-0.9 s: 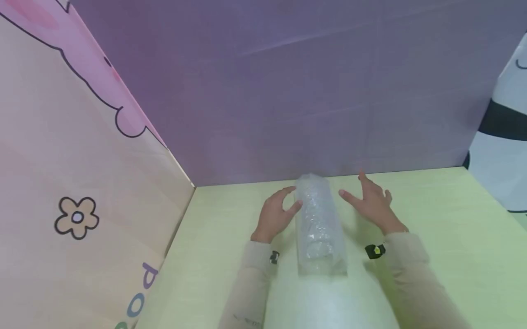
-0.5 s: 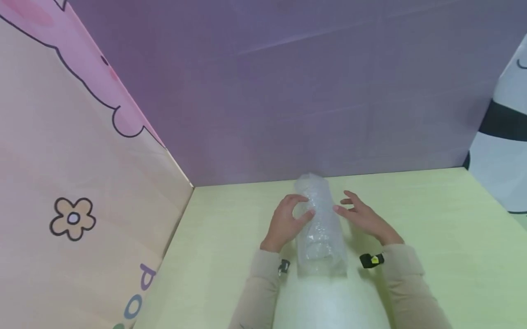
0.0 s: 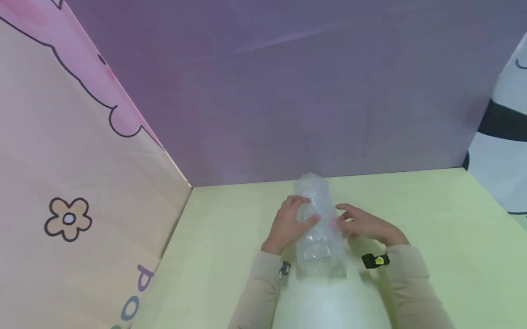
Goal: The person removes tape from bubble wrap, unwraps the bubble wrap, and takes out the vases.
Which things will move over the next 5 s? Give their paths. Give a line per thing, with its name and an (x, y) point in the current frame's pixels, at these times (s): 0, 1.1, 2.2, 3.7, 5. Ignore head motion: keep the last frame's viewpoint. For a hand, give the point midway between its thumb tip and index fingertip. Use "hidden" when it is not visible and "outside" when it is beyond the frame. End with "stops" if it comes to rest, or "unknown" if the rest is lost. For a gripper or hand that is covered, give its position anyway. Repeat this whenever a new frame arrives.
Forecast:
right hand: (335, 214) (331, 224) stops

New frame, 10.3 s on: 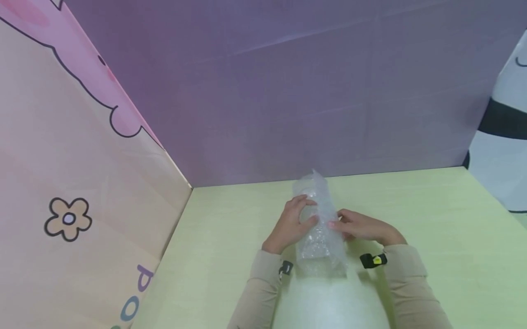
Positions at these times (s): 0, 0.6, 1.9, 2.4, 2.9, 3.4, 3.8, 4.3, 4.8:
clear bubble wrap sheet: (319, 225) (319, 225) (328, 226) (331, 226) (333, 226) (337, 226) (339, 227) stops
right hand: (332, 223) (337, 216) (349, 206) (353, 207) (360, 208) (369, 210) (374, 212) (378, 214) (383, 212)

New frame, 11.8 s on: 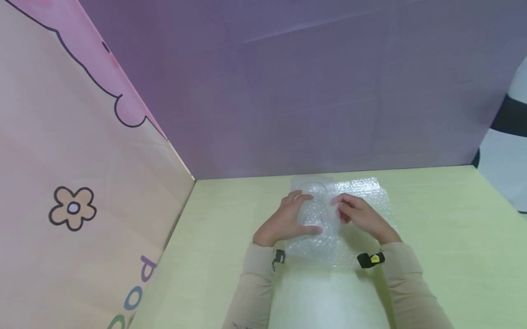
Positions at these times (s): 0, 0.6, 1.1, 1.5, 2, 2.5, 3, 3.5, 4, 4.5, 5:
left hand: (318, 212) (318, 213) (317, 211) (312, 208) (304, 205) (299, 203) (296, 205) (303, 217) (311, 219) (312, 220) (306, 218)
right hand: (336, 206) (330, 214) stops

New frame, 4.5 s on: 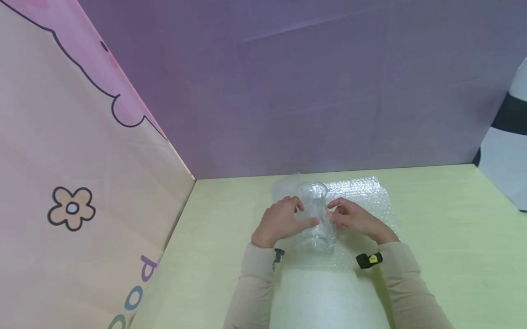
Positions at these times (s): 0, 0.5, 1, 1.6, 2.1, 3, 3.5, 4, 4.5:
clear bubble wrap sheet: (326, 221) (326, 221) (324, 221) (321, 220) (320, 221) (316, 221) (313, 221) stops
left hand: (311, 216) (305, 214) (290, 209) (286, 209) (284, 213) (279, 214) (274, 210) (275, 209) (282, 213)

